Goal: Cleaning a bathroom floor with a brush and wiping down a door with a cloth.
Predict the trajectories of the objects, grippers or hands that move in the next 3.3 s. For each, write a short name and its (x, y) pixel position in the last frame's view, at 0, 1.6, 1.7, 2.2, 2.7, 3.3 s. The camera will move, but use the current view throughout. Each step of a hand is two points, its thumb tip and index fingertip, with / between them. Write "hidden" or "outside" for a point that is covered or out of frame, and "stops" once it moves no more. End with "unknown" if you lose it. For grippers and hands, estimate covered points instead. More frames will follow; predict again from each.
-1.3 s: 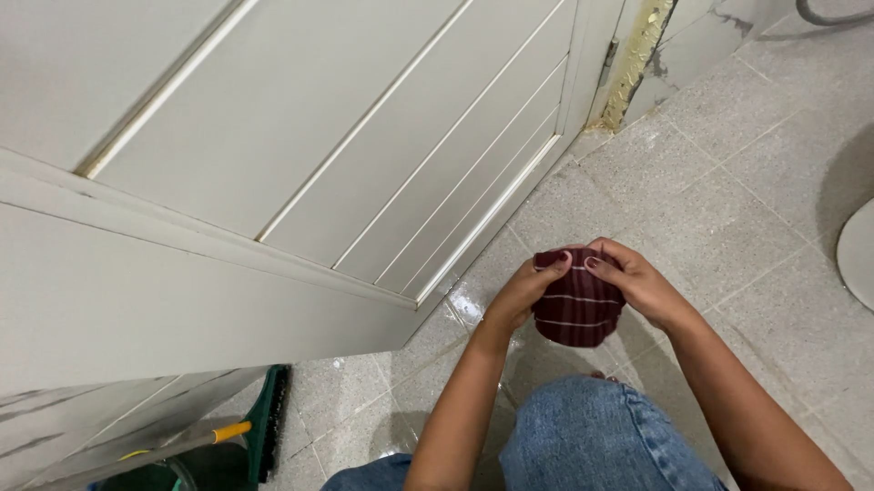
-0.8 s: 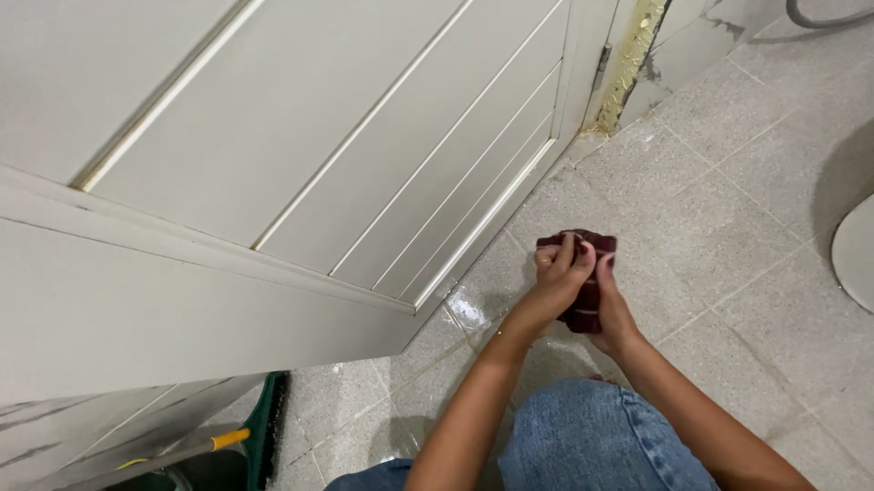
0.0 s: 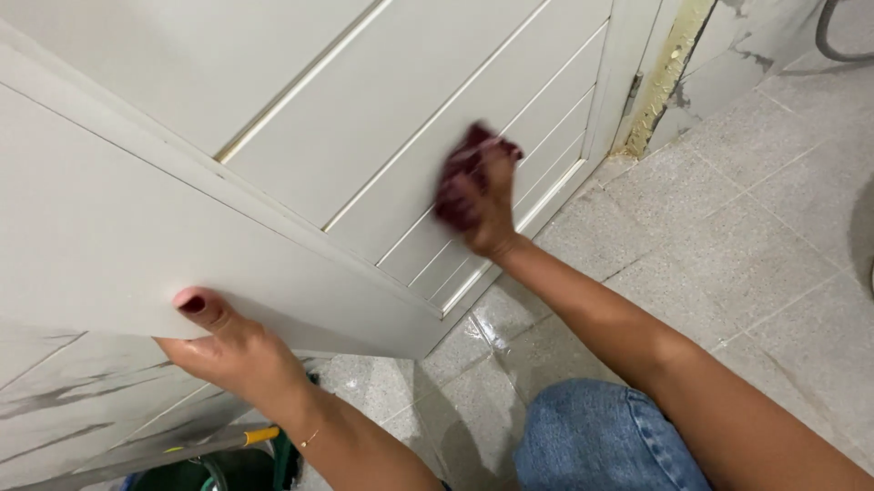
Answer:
maroon striped cloth: (471, 175) (546, 219) (516, 258) (468, 236) (448, 146) (226, 339)
white paneled door: (341, 164) (339, 184) (335, 185) (333, 194) (327, 154) (352, 134)
left hand: (188, 306)/(193, 286) (179, 454)/(225, 443) (159, 387)/(215, 393) (156, 419)/(206, 405) (159, 431)/(181, 366) (88, 454)/(157, 336)
right hand: (443, 208)/(462, 174) (546, 212)/(561, 214) (513, 251)/(535, 253) (464, 236)/(487, 197) (398, 203)/(432, 139) (260, 404)/(195, 438)

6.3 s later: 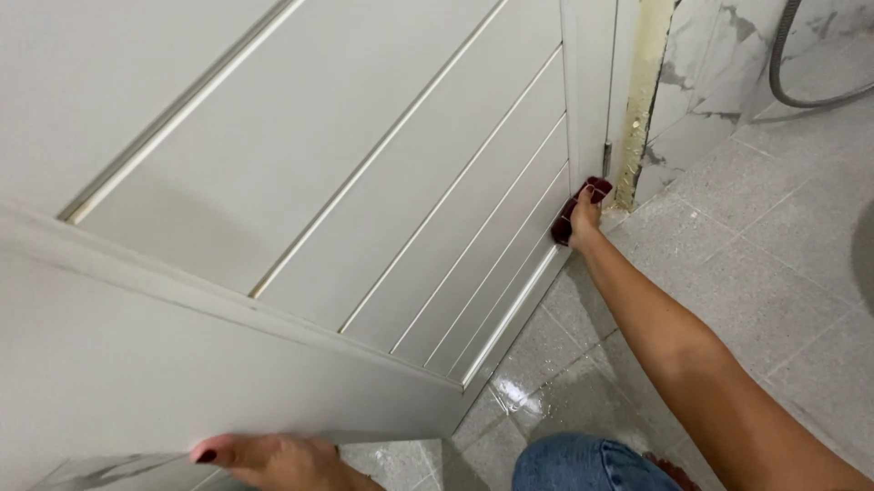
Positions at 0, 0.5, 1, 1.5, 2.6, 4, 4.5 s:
maroon striped cloth: (579, 209) (359, 117) (416, 343) (446, 219) (361, 305) (531, 132) (565, 178)
white paneled door: hidden (329, 249) (322, 268) (289, 294) (289, 296) (291, 253) (303, 260)
right hand: (591, 187)/(584, 196) (350, 159)/(366, 95) (415, 377)/(391, 372) (427, 248)/(437, 192) (352, 338)/(359, 317) (518, 116)/(541, 112) (562, 146)/(573, 150)

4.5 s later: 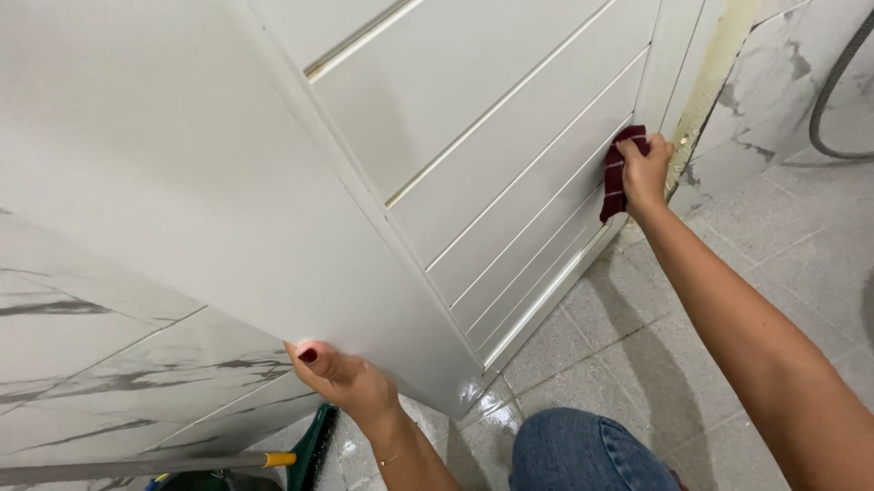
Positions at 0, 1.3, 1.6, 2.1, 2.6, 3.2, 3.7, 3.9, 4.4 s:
maroon striped cloth: (620, 169) (480, 294) (508, 306) (574, 246) (599, 12) outside outside outside outside
white paneled door: (410, 184) (404, 218) (402, 220) (396, 193) (379, 127) (380, 103) (376, 99) (375, 95) (374, 91)
left hand: (306, 358)/(329, 357) (308, 372)/(329, 354) (301, 377)/(290, 331) (298, 374)/(307, 342) (294, 381)/(304, 322) (305, 362)/(336, 356) (312, 346)/(323, 322) (312, 350)/(322, 324) (303, 357)/(330, 338)
right hand: (623, 138)/(632, 144) (467, 323)/(480, 303) (491, 331)/(504, 312) (561, 229)/(570, 224) (580, 9)/outside outside outside outside outside

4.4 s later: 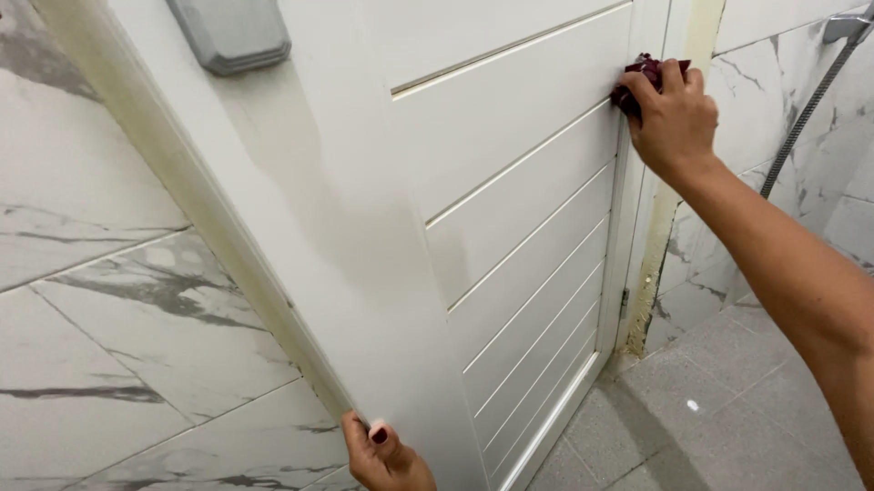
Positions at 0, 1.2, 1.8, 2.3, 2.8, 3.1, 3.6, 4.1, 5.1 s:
maroon striped cloth: (645, 82) (609, 76) (458, 182) (427, 411) (299, 259) (401, 342) (252, 478) (319, 289) (272, 373)
white paneled door: (440, 235) (443, 245) (460, 263) (457, 285) (461, 360) (445, 301) (396, 371) (460, 318) (436, 347)
left hand: (373, 422)/(378, 420) (370, 425)/(383, 415) (369, 430)/(387, 427) (303, 454)/(369, 387) (310, 439)/(394, 397) (305, 438)/(380, 379) (219, 474)/(183, 462) (333, 286)/(350, 267) (280, 328)/(271, 309)
right hand: (631, 109)/(633, 91) (608, 107)/(607, 107) (454, 205)/(455, 192) (416, 456)/(403, 455) (322, 304)/(320, 267) (360, 417)/(366, 389) (233, 295)/(220, 247) (347, 164)/(354, 171) (322, 209)/(340, 192)

